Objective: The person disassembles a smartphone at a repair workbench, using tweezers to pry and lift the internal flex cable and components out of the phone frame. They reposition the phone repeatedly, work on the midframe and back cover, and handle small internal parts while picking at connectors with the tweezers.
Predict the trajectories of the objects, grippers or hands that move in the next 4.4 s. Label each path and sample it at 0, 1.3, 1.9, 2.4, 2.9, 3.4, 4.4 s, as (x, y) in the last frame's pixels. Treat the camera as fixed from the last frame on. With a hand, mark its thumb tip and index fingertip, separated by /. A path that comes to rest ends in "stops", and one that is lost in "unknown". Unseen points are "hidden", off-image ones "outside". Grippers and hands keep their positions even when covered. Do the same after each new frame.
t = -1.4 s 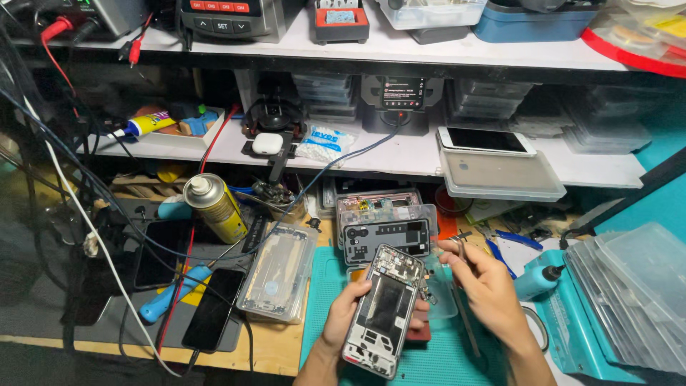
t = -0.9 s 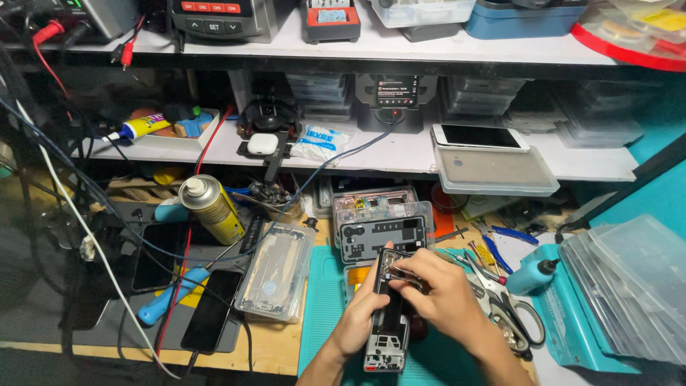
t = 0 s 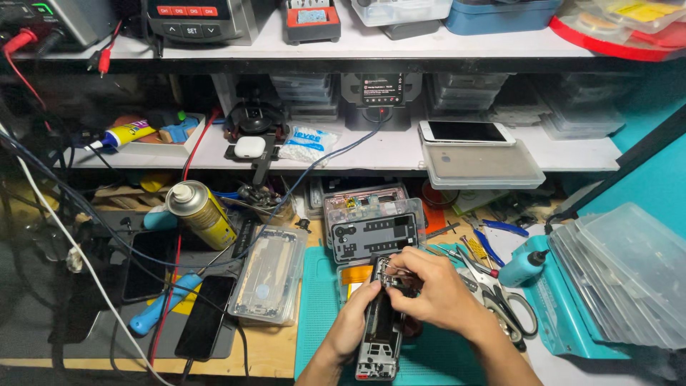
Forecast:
silver and black phone midframe: (382, 320) (382, 318) (385, 321) (376, 314) (356, 297) (334, 276) (355, 285)
small phone logic board: (392, 273) (378, 271) (393, 276) (405, 271) (459, 267) (426, 275) (410, 279)
left hand: (374, 281)/(406, 287) (354, 274)/(404, 275) (367, 282)/(393, 256) (348, 264)/(408, 276) (325, 249)/(374, 252) (305, 248)/(341, 234) (329, 253)/(370, 246)
right hand: (394, 292)/(394, 273) (396, 289)/(403, 255) (400, 296)/(398, 272) (410, 290)/(414, 265) (442, 276)/(456, 257) (419, 289)/(428, 260) (414, 291)/(412, 264)

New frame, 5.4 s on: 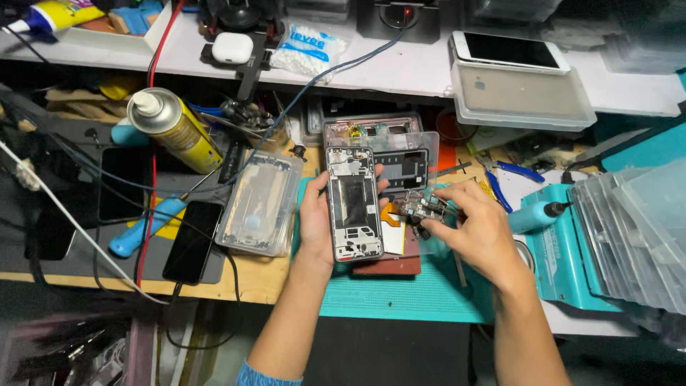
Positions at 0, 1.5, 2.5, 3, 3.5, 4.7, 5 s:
silver and black phone midframe: (354, 204) (377, 217) (379, 223) (357, 208) (387, 227) (381, 243) (374, 225)
metal tweezers: (454, 208) (444, 207) (441, 208) (439, 208) (441, 197) (416, 199) (444, 194)
small phone logic board: (424, 207) (424, 220) stops
left hand: (326, 174)/(369, 163) (353, 191)/(395, 180) (353, 194)/(393, 182) (320, 190)/(352, 166) (373, 213)/(377, 170) (370, 207)/(400, 199) (354, 201)/(369, 179)
right hand: (427, 225)/(438, 194) (423, 210)/(426, 202) (419, 209)/(412, 204) (419, 211)/(412, 203) (415, 198)/(413, 187) (408, 201)/(409, 182) (415, 192)/(421, 171)

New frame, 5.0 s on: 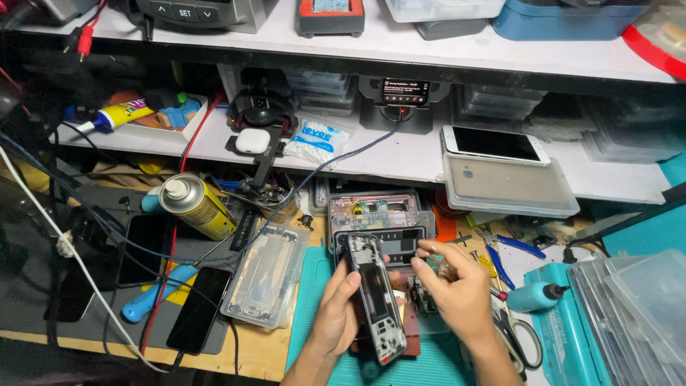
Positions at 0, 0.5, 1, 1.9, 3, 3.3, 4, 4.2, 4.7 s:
silver and black phone midframe: (375, 297) (423, 257) (449, 255) (394, 298) (389, 273) (387, 230) (384, 209) (389, 205) (389, 205)
metal tweezers: (445, 267) (467, 270) (489, 274) (463, 280) (460, 268) (456, 228) (449, 218) (455, 228) (329, 270)
clear hinged plastic case: (399, 274) (399, 274) (399, 274) (389, 279) (384, 257) (385, 226) (383, 216) (390, 212) (390, 212)
dark phone back cover: (386, 246) (386, 246) (386, 246) (378, 249) (365, 226) (369, 198) hidden hidden hidden
white phone battery with orange flex cable: (385, 307) (385, 307) (388, 313) (387, 327) hidden hidden hidden hidden hidden
clear hinged plastic case: (265, 276) (265, 276) (265, 276) (265, 276) (265, 276) (265, 276) (265, 276) (265, 276) (281, 264)
gold phone rear housing: (263, 276) (263, 276) (263, 276) (263, 276) (263, 276) (263, 276) (263, 276) (263, 276) (279, 264)
left hand: (355, 273)/(372, 250) (380, 291)/(364, 246) (386, 303)/(391, 286) (342, 272)/(343, 270) (330, 229)/(329, 249) (333, 195)/(328, 215) (336, 196)/(333, 188) (339, 220)/(331, 207) (298, 293)/(261, 256)
right hand: (416, 264)/(422, 242) (438, 295)/(440, 252) (466, 292)/(469, 250) (445, 284)/(457, 276) (439, 264)/(443, 282) (441, 228)/(436, 227) (434, 213)/(436, 212) (437, 224)/(446, 213) (316, 274)/(316, 263)

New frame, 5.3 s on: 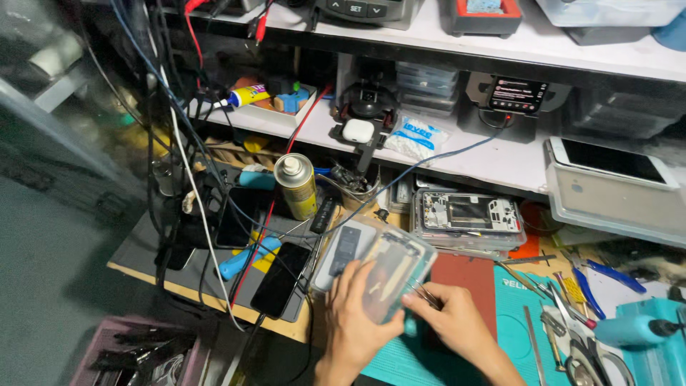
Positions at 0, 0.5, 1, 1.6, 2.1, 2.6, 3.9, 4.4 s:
metal tweezers: (429, 298) (491, 335) (544, 245) (517, 244) (511, 245) (541, 290) (528, 310) (504, 301)
clear hinged plastic case: (392, 272) (467, 303) (467, 311) (467, 311) (467, 311) (469, 311) (464, 310) (463, 309)
gold phone rear housing: (391, 272) (465, 303) (464, 310) (464, 310) (464, 310) (462, 308) (464, 315) (462, 317)
left hand: (398, 313)/(370, 262) (460, 348)/(448, 285) (446, 264)/(434, 227) (416, 231)/(416, 213) (410, 240)/(407, 226) (433, 321)/(431, 285) (458, 332)/(456, 296) (460, 342)/(463, 293)
right hand: (407, 299)/(417, 309) (468, 329)/(469, 351) (525, 240)/(528, 234) (500, 239)/(500, 233) (498, 237)/(498, 237) (523, 283)/(512, 290) (502, 305)/(502, 301) (493, 302)/(507, 311)

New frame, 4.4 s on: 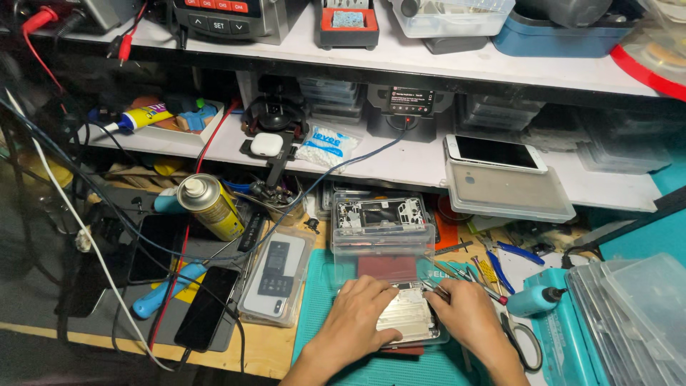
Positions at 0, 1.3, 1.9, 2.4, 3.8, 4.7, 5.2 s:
metal tweezers: (437, 291) (445, 267) hidden hidden hidden hidden hidden
clear hinged plastic case: (394, 306) (393, 309) (393, 309) (393, 309) (291, 292) (313, 298) (392, 281)
gold phone rear housing: (394, 314) (370, 266) (332, 262) (301, 275) (214, 303) (237, 304) (328, 273)
small brass screwdriver: hidden hidden hidden (467, 282) (337, 248) (362, 257) (441, 261)
left hand: (397, 339)/(395, 290) (376, 260)/(383, 244) (336, 254)/(354, 235) (300, 259)/(324, 247) (208, 280)/(242, 266) (238, 284)/(269, 269) (336, 260)/(348, 242)
right hand: (427, 293)/(441, 300) (440, 271)/(445, 258) (468, 296)/(472, 296) (471, 299)/(471, 288) (342, 257)/(347, 255) (371, 269)/(375, 264) (441, 267)/(442, 263)

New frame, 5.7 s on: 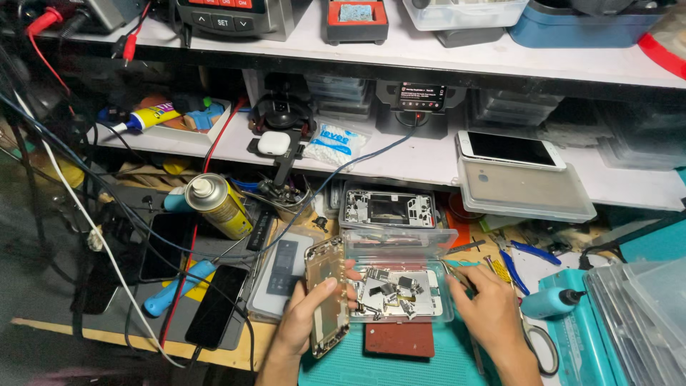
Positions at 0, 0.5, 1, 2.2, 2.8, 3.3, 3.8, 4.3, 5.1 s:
gold phone rear housing: (327, 296) (333, 297) (310, 281) (332, 279) (328, 277) (334, 280) (384, 291) (397, 303) (391, 303)
small brass screwdriver: (458, 276) (443, 280) (402, 276) (403, 296) (390, 292) (418, 284) (464, 280) (450, 285) (454, 283)
left hand: (332, 280)/(348, 263) (297, 263)/(348, 252) (288, 260)/(315, 245) (324, 270)/(331, 260) (322, 269)/(329, 261) (334, 271)/(327, 259) (383, 278)/(389, 267) (403, 288)/(405, 281) (386, 284)/(368, 243)
right hand: (450, 279)/(456, 270) (436, 283)/(438, 274) (397, 285)/(399, 272) (400, 305)/(407, 299) (392, 301)/(396, 298) (409, 291)/(415, 292) (438, 291)/(440, 290) (422, 296)/(426, 290) (428, 288)/(428, 280)

